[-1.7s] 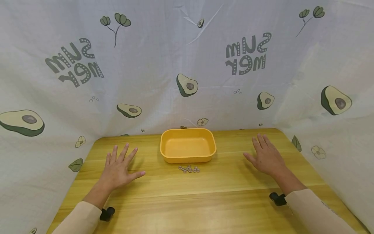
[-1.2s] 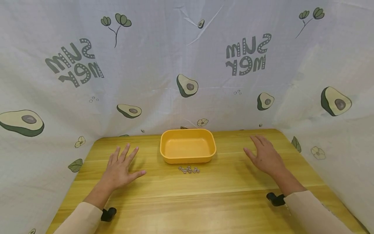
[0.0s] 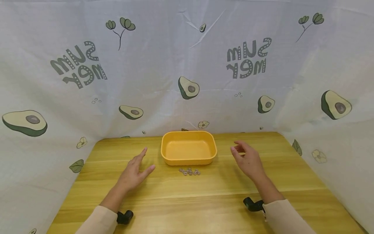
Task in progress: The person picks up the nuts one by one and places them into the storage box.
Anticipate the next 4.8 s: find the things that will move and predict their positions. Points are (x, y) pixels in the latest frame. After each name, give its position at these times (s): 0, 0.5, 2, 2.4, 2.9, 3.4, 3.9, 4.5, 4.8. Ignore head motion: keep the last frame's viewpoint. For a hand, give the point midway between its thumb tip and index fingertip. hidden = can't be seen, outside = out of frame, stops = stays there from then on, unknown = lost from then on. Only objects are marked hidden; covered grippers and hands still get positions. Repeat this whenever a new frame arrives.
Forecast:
left hand: (156, 158) (159, 155) (171, 152) stops
right hand: (240, 146) (231, 150) (207, 173) (205, 175) (204, 177) (205, 178) (204, 176) (204, 175) (203, 172)

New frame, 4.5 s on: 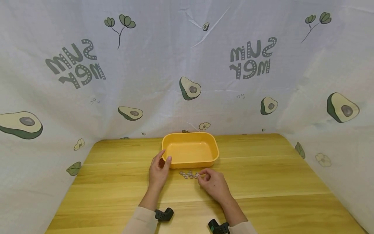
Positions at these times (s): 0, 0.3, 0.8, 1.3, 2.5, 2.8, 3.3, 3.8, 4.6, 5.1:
small silver metal nut: (199, 175) (197, 172) (197, 160) (196, 151) (189, 149) stops
right hand: (205, 178) (204, 175) (204, 163) (203, 153) (196, 150) (197, 144) (198, 147) (202, 160) (206, 175) (205, 177)

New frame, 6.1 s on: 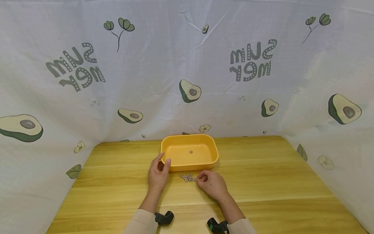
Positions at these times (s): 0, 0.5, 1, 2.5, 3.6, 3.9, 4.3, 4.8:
small silver metal nut: (197, 179) (198, 179) (198, 177) (195, 160) (185, 153) stops
right hand: (204, 182) (205, 183) (205, 180) (202, 164) (193, 154) (193, 152) (192, 146) (194, 150)

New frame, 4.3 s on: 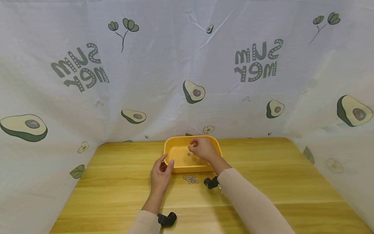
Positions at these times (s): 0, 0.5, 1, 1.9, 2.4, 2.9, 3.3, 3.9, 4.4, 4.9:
small silver metal nut: (197, 181) (197, 181) (197, 181) (197, 181) (197, 182) (197, 182) (197, 181) (197, 181) (197, 174) (197, 157)
right hand: (196, 148) (197, 151) (201, 165) (203, 184) (203, 185) (204, 186) (204, 186) (203, 184) (204, 177) (204, 160)

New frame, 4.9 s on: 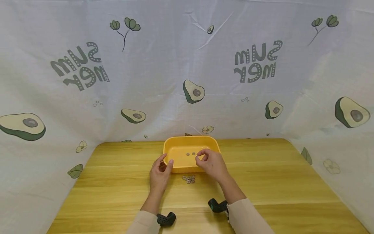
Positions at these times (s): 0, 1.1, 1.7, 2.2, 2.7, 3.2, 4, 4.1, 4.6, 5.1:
small silver metal nut: (197, 157) (190, 152) stops
right hand: (203, 160) (198, 152) (197, 149) (194, 144) (199, 158) (199, 177) (198, 185) stops

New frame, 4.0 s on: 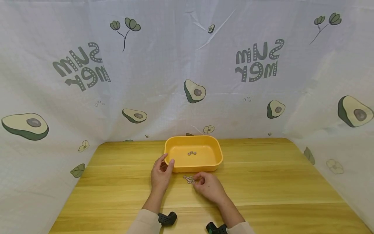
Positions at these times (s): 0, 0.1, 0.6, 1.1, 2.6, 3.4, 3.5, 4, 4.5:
larger silver metal nut: (193, 181) (193, 181) (193, 183) (194, 184) (183, 155) stops
right hand: (199, 185) (200, 186) (199, 187) (200, 188) (190, 158) (188, 154) (188, 153) (191, 149) (196, 165)

